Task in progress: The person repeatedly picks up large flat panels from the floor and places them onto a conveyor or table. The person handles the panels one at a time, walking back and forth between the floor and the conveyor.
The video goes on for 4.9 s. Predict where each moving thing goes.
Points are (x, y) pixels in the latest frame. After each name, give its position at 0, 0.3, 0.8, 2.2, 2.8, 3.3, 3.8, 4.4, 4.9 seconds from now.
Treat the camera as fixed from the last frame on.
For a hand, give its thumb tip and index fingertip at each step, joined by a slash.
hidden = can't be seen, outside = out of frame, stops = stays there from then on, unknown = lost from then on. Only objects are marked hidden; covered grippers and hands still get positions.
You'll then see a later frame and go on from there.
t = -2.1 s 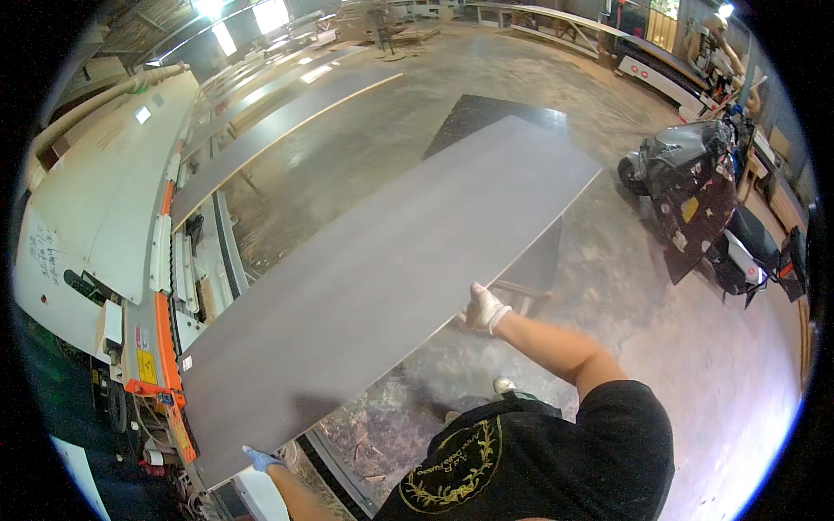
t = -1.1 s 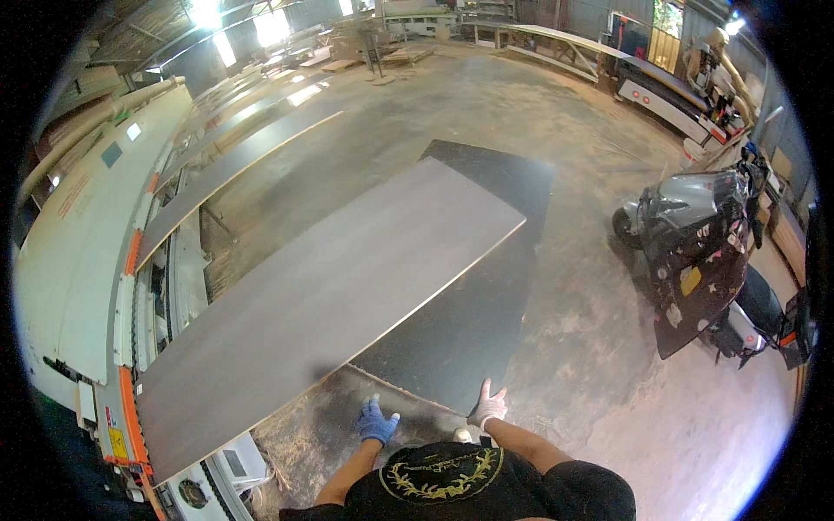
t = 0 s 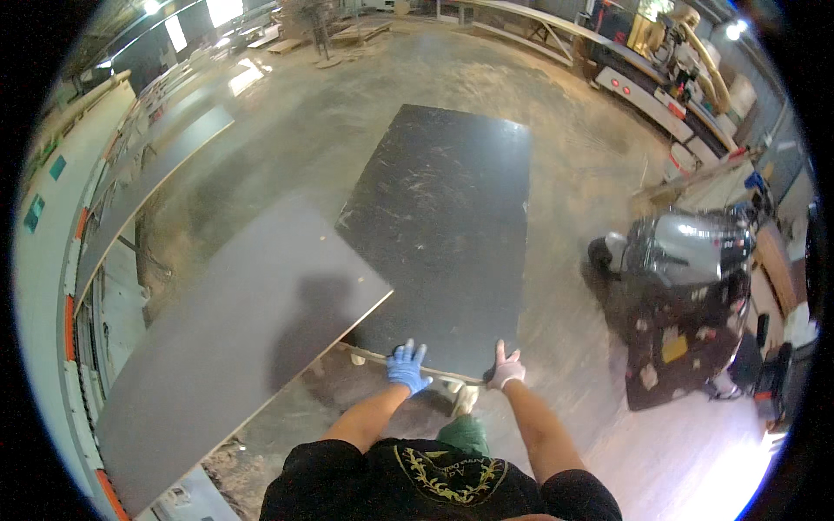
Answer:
black-topped rolling table: (443, 234) (455, 192) (461, 146) (459, 110) (407, 76) (389, 68) (360, 56) (325, 47) (297, 46)
left hand: (431, 380)/(419, 347) (438, 303)/(402, 288) (373, 190)/(352, 198) (405, 148)/(388, 146) (414, 169)/(395, 173) (426, 102)/(410, 110) (392, 91)/(377, 85) (330, 78)/(316, 76) (295, 71)/(286, 69)
right hand: (485, 390)/(505, 345) (499, 331)/(525, 301) (528, 229)/(542, 235) (525, 177)/(529, 191) (418, 120)/(418, 123) (454, 91)/(460, 89) (408, 73)/(413, 67) (358, 61)/(366, 57) (334, 51)/(341, 46)

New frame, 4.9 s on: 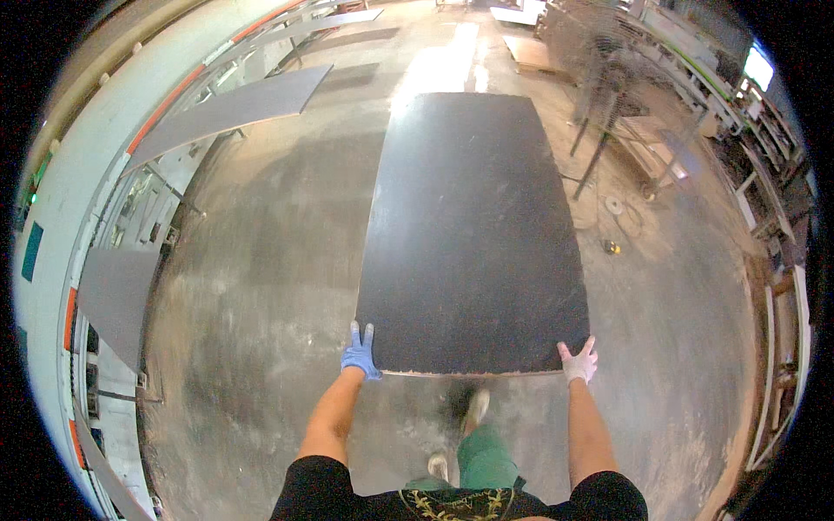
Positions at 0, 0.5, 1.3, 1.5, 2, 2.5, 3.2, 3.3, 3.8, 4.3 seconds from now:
black-topped rolling table: (469, 228) (450, 107) (428, 40) (425, 32) (416, 19) (413, 9) (408, 5) stops
left hand: (381, 377)/(368, 326) (393, 181)/(384, 153) (399, 62)/(389, 54) (423, 44)/(411, 41) (421, 18)/(409, 18) (413, 8)/(404, 8) unknown
right hand: (560, 348)/(594, 337) (527, 163)/(554, 161) (473, 50)/(485, 54) (464, 37)/(473, 42) (450, 19)/(457, 24) (437, 5)/(443, 9) outside/(433, 1) outside outside outside

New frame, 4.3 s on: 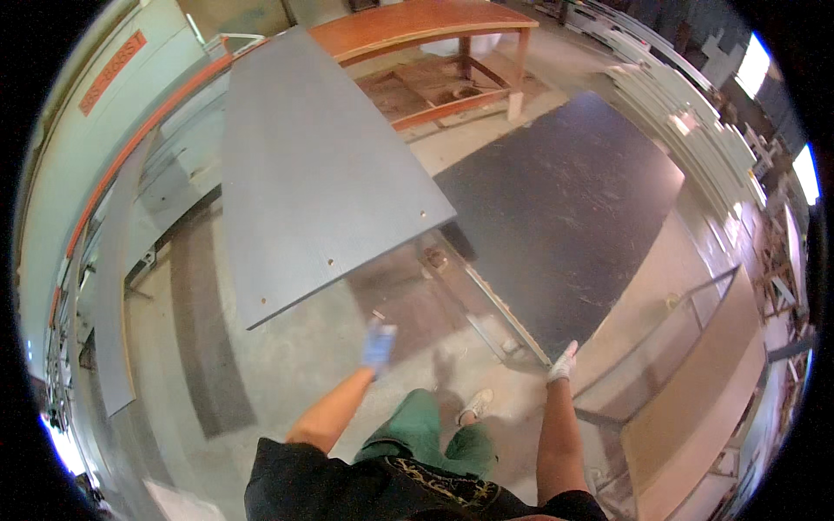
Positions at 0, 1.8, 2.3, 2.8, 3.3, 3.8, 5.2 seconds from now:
black-topped rolling table: (567, 215) (492, 233) stops
gray laminated panel: (313, 176) (583, 126) (620, 162) (636, 193) (652, 172) (595, 178) (649, 139)
gray laminated panel: (115, 274) (115, 274) (115, 274) (115, 274) (115, 274) (115, 274) (421, 112)
left hand: (386, 332)/(378, 319) (631, 255)/(620, 264) (629, 232)/(630, 242) (665, 254)/(661, 262) (639, 238)/(633, 241) (622, 263)/(613, 271) (425, 313)/(416, 315)
right hand: (572, 343)/(568, 351) (650, 215)/(638, 220) (703, 261)/(694, 267) (712, 218)/(710, 224) (695, 159)/(694, 160) (647, 177)/(648, 167) (556, 145)/(551, 156)

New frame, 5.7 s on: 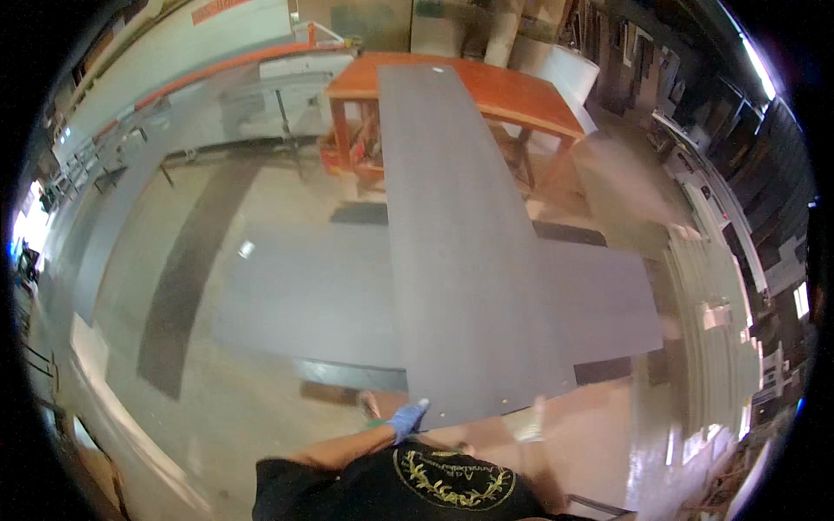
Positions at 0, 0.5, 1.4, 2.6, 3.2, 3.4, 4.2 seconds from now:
gray laminated panel: (463, 247) (531, 315) (520, 379) (399, 307) (385, 296) stops
long gray laminated panel: (124, 202) (124, 202) (124, 202) (124, 202) (193, 237) (185, 248) (337, 256)
left hand: (427, 404)/(426, 408) (507, 415)/(498, 417) (535, 430)/(539, 435) (175, 398)/(185, 396) (176, 379)/(186, 380) (188, 384)/(197, 385) (279, 406)/(261, 400)
right hand: (535, 394)/(517, 387) (597, 472)/(584, 470) (664, 403)/(666, 402) (514, 388)/(527, 370) (440, 379)/(449, 360) (369, 371)/(374, 350) (446, 350)/(447, 349)

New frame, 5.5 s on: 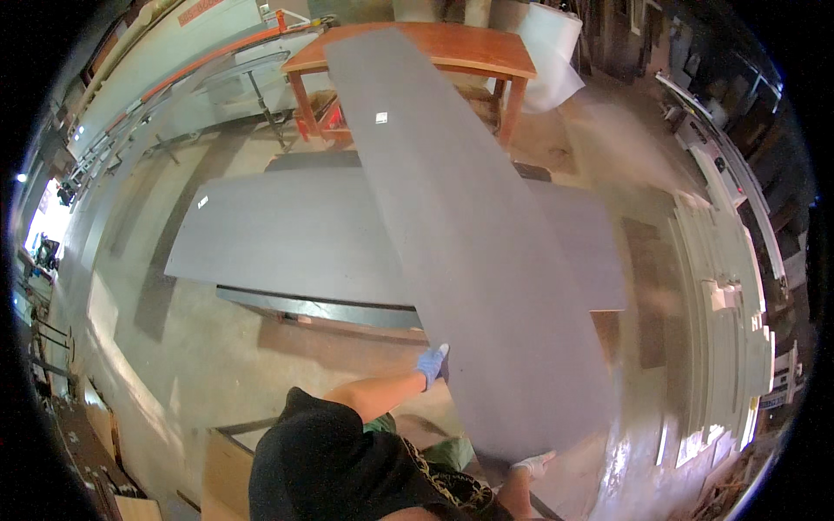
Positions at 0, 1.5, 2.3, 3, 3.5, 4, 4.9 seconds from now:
long gray laminated panel: (476, 247) (451, 262) (350, 221) (294, 232) stops
long gray laminated panel: (96, 178) (96, 178) (96, 178) (96, 178) (168, 184) (179, 188) (288, 189)
left hand: (444, 345)/(440, 352) (497, 325)/(493, 337) (293, 428)/(294, 433) (157, 337)/(164, 341) (134, 304)/(144, 302) (154, 307)/(165, 303) (281, 358)/(285, 374)
right hand: (552, 451)/(542, 454) (644, 290)/(643, 287) (459, 313)/(469, 294) (285, 266)/(282, 249) (251, 306)/(255, 292) (187, 295)/(199, 291) (424, 326)/(432, 325)

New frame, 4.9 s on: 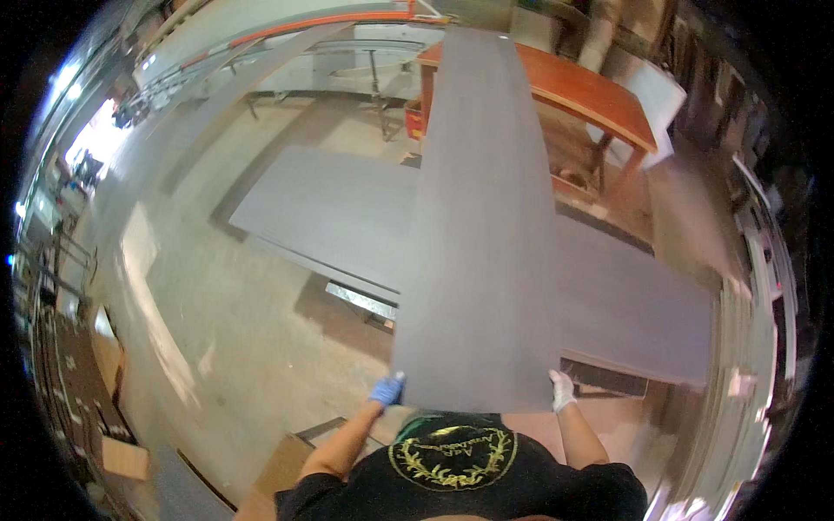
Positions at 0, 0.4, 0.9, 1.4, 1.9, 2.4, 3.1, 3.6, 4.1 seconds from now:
long gray laminated panel: (480, 215) (556, 264) (604, 309) (608, 359) (600, 351) (581, 286) (450, 238) stops
short gray laminated panel: (167, 97) (167, 97) (167, 97) (167, 97) (167, 97) (167, 97) (167, 97) (167, 97) (290, 102)
left hand: (403, 374)/(396, 387) (514, 467)/(506, 461) (555, 373)/(552, 381) (606, 418)/(598, 428) (606, 403)/(600, 413) (594, 383)/(586, 391) (383, 449)/(383, 448) (355, 455)/(356, 453) (376, 458)/(382, 459)
right hand: (551, 371)/(552, 369) (561, 450)/(550, 457) (624, 474)/(614, 478) (680, 460)/(676, 465) (703, 399)/(700, 403) (677, 349)/(686, 340) (477, 280)/(482, 263) (325, 169)/(332, 184) (324, 163)/(328, 171)

